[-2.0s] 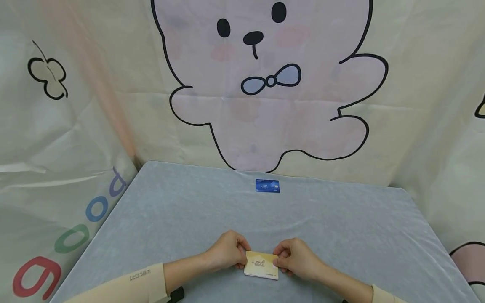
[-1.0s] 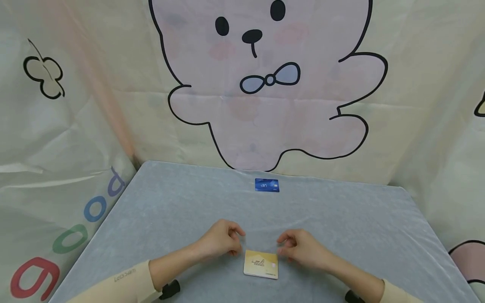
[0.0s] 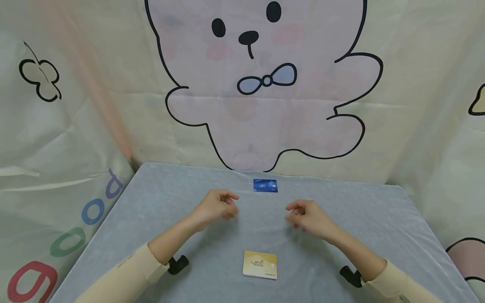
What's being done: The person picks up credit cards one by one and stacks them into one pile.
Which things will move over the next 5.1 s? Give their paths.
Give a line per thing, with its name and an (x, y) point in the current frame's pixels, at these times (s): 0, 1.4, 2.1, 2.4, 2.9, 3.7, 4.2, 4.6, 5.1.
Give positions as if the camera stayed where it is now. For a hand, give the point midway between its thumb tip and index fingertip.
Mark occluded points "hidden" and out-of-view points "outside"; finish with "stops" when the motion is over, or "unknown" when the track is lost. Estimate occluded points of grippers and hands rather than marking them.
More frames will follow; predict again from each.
left hand: (242, 206) (253, 180) (257, 180) (256, 183) (257, 184) stops
right hand: (289, 216) (286, 179) (282, 179) (279, 181) (279, 185) stops

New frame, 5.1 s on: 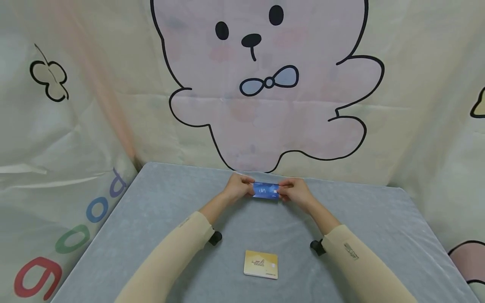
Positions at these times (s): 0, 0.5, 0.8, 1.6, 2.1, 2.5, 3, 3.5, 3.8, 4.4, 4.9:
blue VIP card: (266, 191) (265, 194) (265, 196) (263, 204) (263, 209) (262, 214) (262, 222) (263, 229) (262, 233) (263, 244) (262, 255)
left hand: (259, 188) (258, 191) (257, 192) (254, 199) (254, 203) (253, 208) (252, 216) (253, 224) (253, 228) (254, 240) (254, 251)
right hand: (281, 188) (281, 191) (281, 193) (279, 201) (280, 206) (279, 210) (278, 218) (279, 225) (278, 230) (278, 241) (278, 252)

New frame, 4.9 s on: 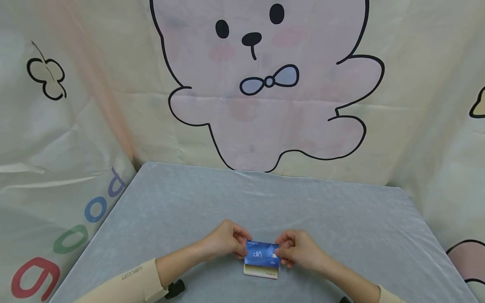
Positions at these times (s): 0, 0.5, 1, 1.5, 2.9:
blue VIP card: (262, 254) (262, 260) (262, 263) stops
right hand: (278, 252) (278, 257) (278, 262) stops

